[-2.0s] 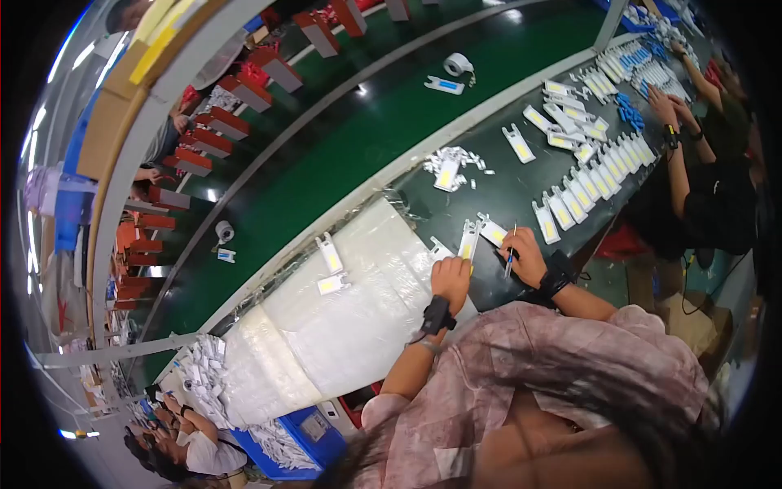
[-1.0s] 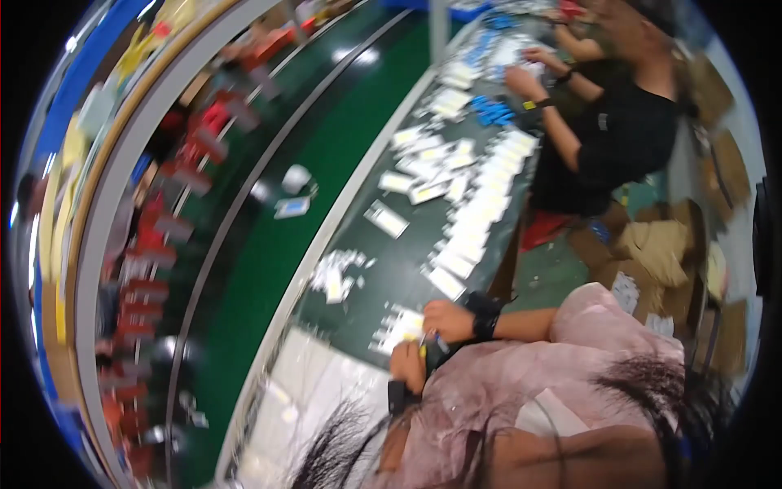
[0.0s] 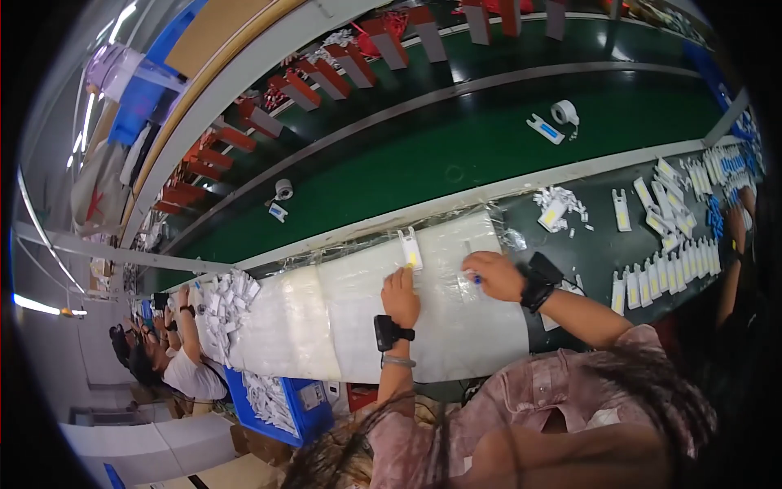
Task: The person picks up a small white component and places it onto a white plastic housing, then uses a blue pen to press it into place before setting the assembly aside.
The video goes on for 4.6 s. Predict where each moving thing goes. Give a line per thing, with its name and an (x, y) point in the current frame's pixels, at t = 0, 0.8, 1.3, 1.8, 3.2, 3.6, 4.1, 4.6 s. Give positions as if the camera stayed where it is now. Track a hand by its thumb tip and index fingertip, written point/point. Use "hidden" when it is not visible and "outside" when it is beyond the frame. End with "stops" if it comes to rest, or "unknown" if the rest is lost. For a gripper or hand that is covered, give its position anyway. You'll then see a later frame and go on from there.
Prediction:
blue pen tool: (475, 278) hidden hidden hidden hidden hidden (610, 315) (605, 241)
white housing with yellow panel: (575, 297) (578, 295) (578, 295) (578, 295) (588, 303) (596, 301) (619, 298) (619, 298)
white housing with yellow panel: (411, 249) (426, 254) (555, 259) (593, 295) (603, 299) (610, 296) (630, 294) (630, 294)
white housing with yellow panel: (402, 280) (400, 322) (432, 315) (535, 313) (553, 312) (562, 307) (577, 310) (577, 310)
white housing with yellow panel: (552, 214) (552, 214) (552, 214) (552, 214) (552, 214) (552, 214) (549, 209) (522, 233)
left hand: (410, 292)/(407, 267) (405, 348)/(402, 333) (428, 338)/(433, 327) (529, 342)/(534, 333) (548, 341)/(560, 328) (550, 342)/(565, 327) (516, 237)/(524, 221) (512, 244)/(516, 235)
right hand: (475, 277)/(466, 271) (439, 274)/(438, 266) (565, 288)/(564, 285) (597, 318)/(597, 314) (580, 332)/(577, 323) (585, 331)/(584, 323) (603, 305)/(605, 298) (607, 233)/(608, 229)

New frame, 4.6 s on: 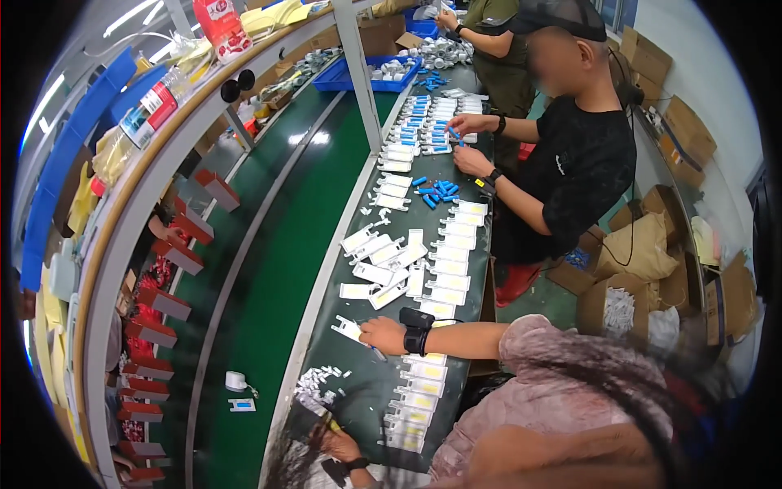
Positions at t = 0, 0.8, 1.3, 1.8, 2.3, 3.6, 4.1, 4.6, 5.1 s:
blue pen tool: (376, 350) (412, 372) (431, 412) (433, 454) (443, 459) (488, 371) (480, 372) (476, 368) (488, 349)
white housing with yellow panel: (321, 428) (391, 454) (395, 456) (399, 439) stops
white housing with yellow panel: (352, 330) (372, 368) (386, 415) (389, 458) (399, 463) (401, 451) (406, 447) (401, 454) (396, 462)
left hand: (333, 431)/(327, 423) (423, 460)/(418, 452) (426, 459)/(420, 450) (432, 462)/(426, 454) (422, 468)/(405, 459) (403, 456)/(369, 455) (425, 450)/(388, 445) (370, 410)/(356, 399) (344, 384)/(339, 377)
right hand: (371, 344)/(367, 342) (399, 371)/(392, 371) (414, 416)/(408, 413) (417, 459)/(412, 457) (429, 458)/(425, 457) (480, 371)/(478, 373) (472, 374)/(466, 375) (459, 370)/(455, 368) (475, 355)/(468, 352)

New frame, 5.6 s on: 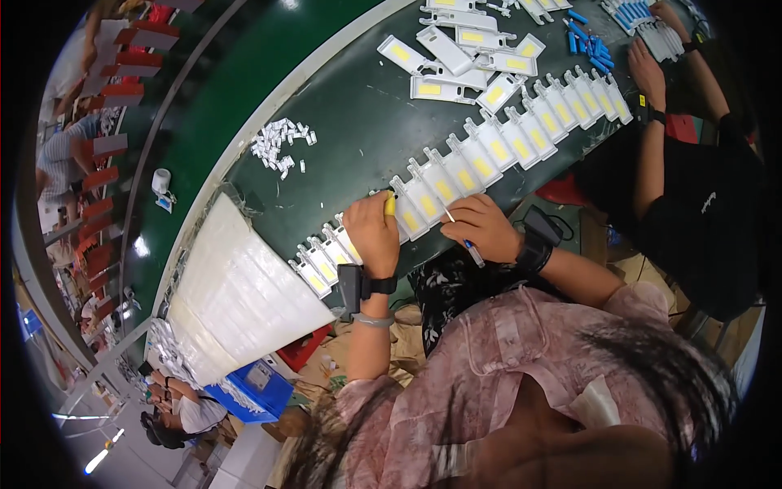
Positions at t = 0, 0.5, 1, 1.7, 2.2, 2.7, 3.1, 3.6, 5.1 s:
blue pen tool: (468, 244) (450, 254) (453, 255) (447, 199) (449, 215) (441, 221) (443, 209) (445, 209) (437, 207)
left hand: (388, 205)/(384, 196) (394, 213)/(392, 199) (398, 220)/(396, 205) (413, 230)/(405, 205) (415, 227)/(405, 207) (412, 229)/(405, 210) (410, 228)/(403, 208) (411, 228)/(404, 207) (414, 233)/(407, 213)
right hand: (458, 236)/(447, 230) (438, 243)/(429, 240) (439, 243)/(429, 240) (422, 206)/(422, 206) (421, 210)/(423, 206) (419, 213)/(416, 208) (419, 212)/(415, 207) (419, 206)/(418, 203) (412, 208)/(411, 205)

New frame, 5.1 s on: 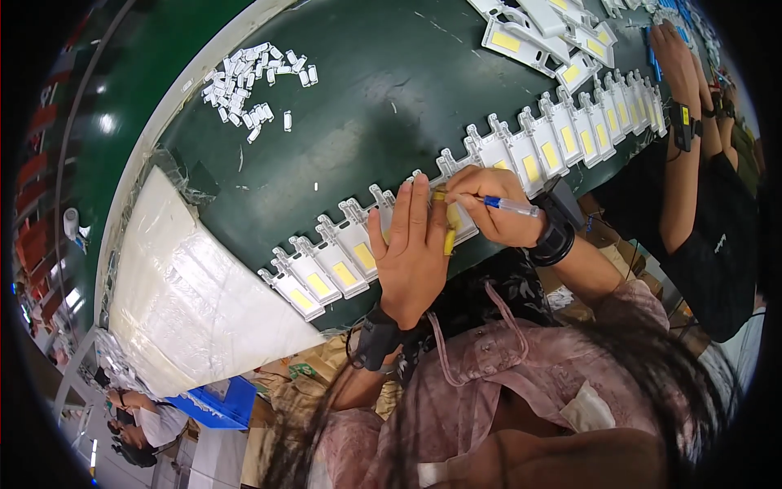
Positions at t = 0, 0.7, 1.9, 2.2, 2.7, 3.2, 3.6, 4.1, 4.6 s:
blue pen tool: (494, 202) (498, 194) (488, 220) stops
left hand: (442, 229)/(434, 200) (441, 243)/(443, 210) (272, 159)/(273, 142) (272, 168)/(268, 155) (281, 148)/(272, 135) (257, 171)/(257, 150) (279, 174)/(274, 156) (267, 151)/(263, 134) (267, 162)/(264, 143)
right hand: (457, 198)/(454, 194) (460, 197)/(460, 190) (452, 219)/(449, 214) stops

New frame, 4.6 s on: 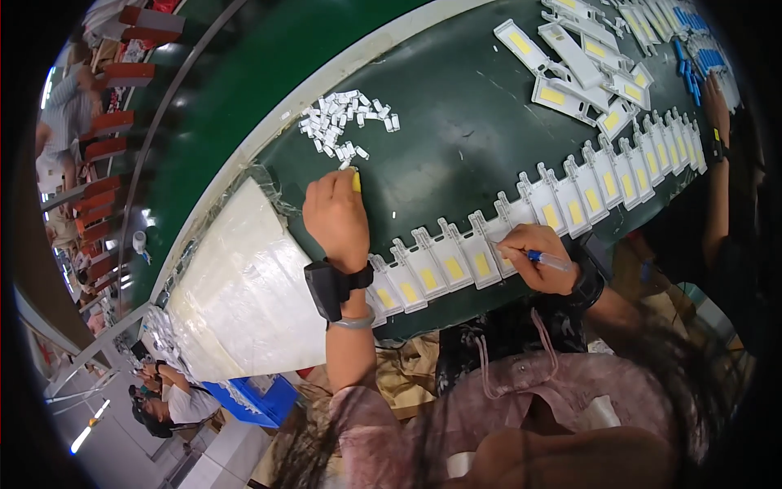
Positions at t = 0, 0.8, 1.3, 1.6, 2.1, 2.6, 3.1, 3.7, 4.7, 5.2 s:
blue pen tool: (534, 256) (516, 307) (516, 303) (517, 303) (523, 303) (530, 252) (515, 260) stops
small white component: (352, 170) (458, 236) (464, 233) (465, 234) hidden hidden hidden hidden hidden hidden
left hand: (350, 189)/(350, 173) (445, 257)/(455, 235) (464, 256)/(465, 241) (462, 254)/(462, 245) (461, 265)/(461, 247) (467, 270)/(465, 245) (469, 267)/(468, 245) (466, 270)/(467, 242) (468, 273)/(471, 246) (468, 274)/(472, 250)
right hand: (506, 253)/(502, 248) (491, 297)/(482, 287) (493, 295)/(484, 284) (492, 293)/(485, 283) (495, 293)/(490, 286) (496, 247)/(498, 243) (488, 249)/(491, 245) (490, 252)/(494, 247) (484, 258)/(481, 250) (484, 258)/(482, 250)

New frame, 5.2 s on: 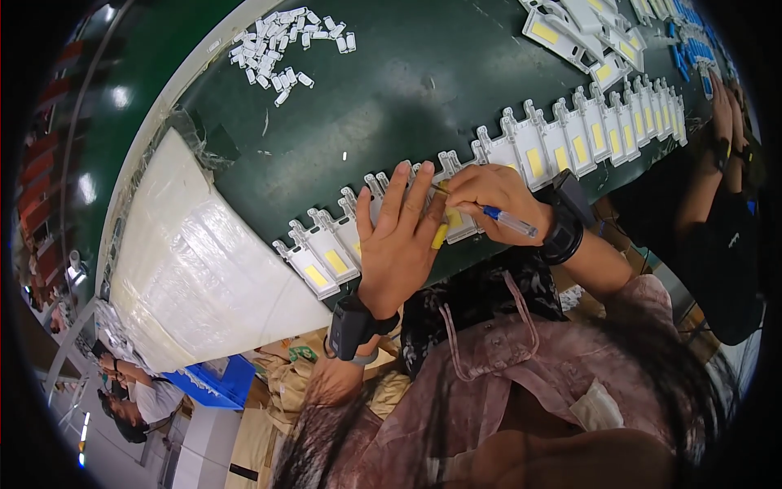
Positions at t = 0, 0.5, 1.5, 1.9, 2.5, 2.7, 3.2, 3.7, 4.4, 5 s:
blue pen tool: (492, 213) (485, 216) (489, 177) (505, 200) (436, 235) (439, 236) (453, 239) (470, 236) (477, 238) (463, 252)
white housing with yellow panel: hidden hidden hidden (489, 176) (538, 186) stops
white housing with yellow panel: hidden hidden (499, 173) (526, 153) (563, 180) stops
small white component: hidden hidden hidden hidden hidden hidden hidden (303, 118) (332, 164) (388, 184)
right hand: (454, 210)/(452, 201) (450, 210)/(448, 201) (494, 174)/(474, 155) (492, 186)/(486, 171) (415, 218)/(405, 204) (419, 219)/(409, 204) (430, 224)/(425, 215) (451, 228)/(449, 225) (453, 229)/(452, 222) (446, 250)/(437, 241)

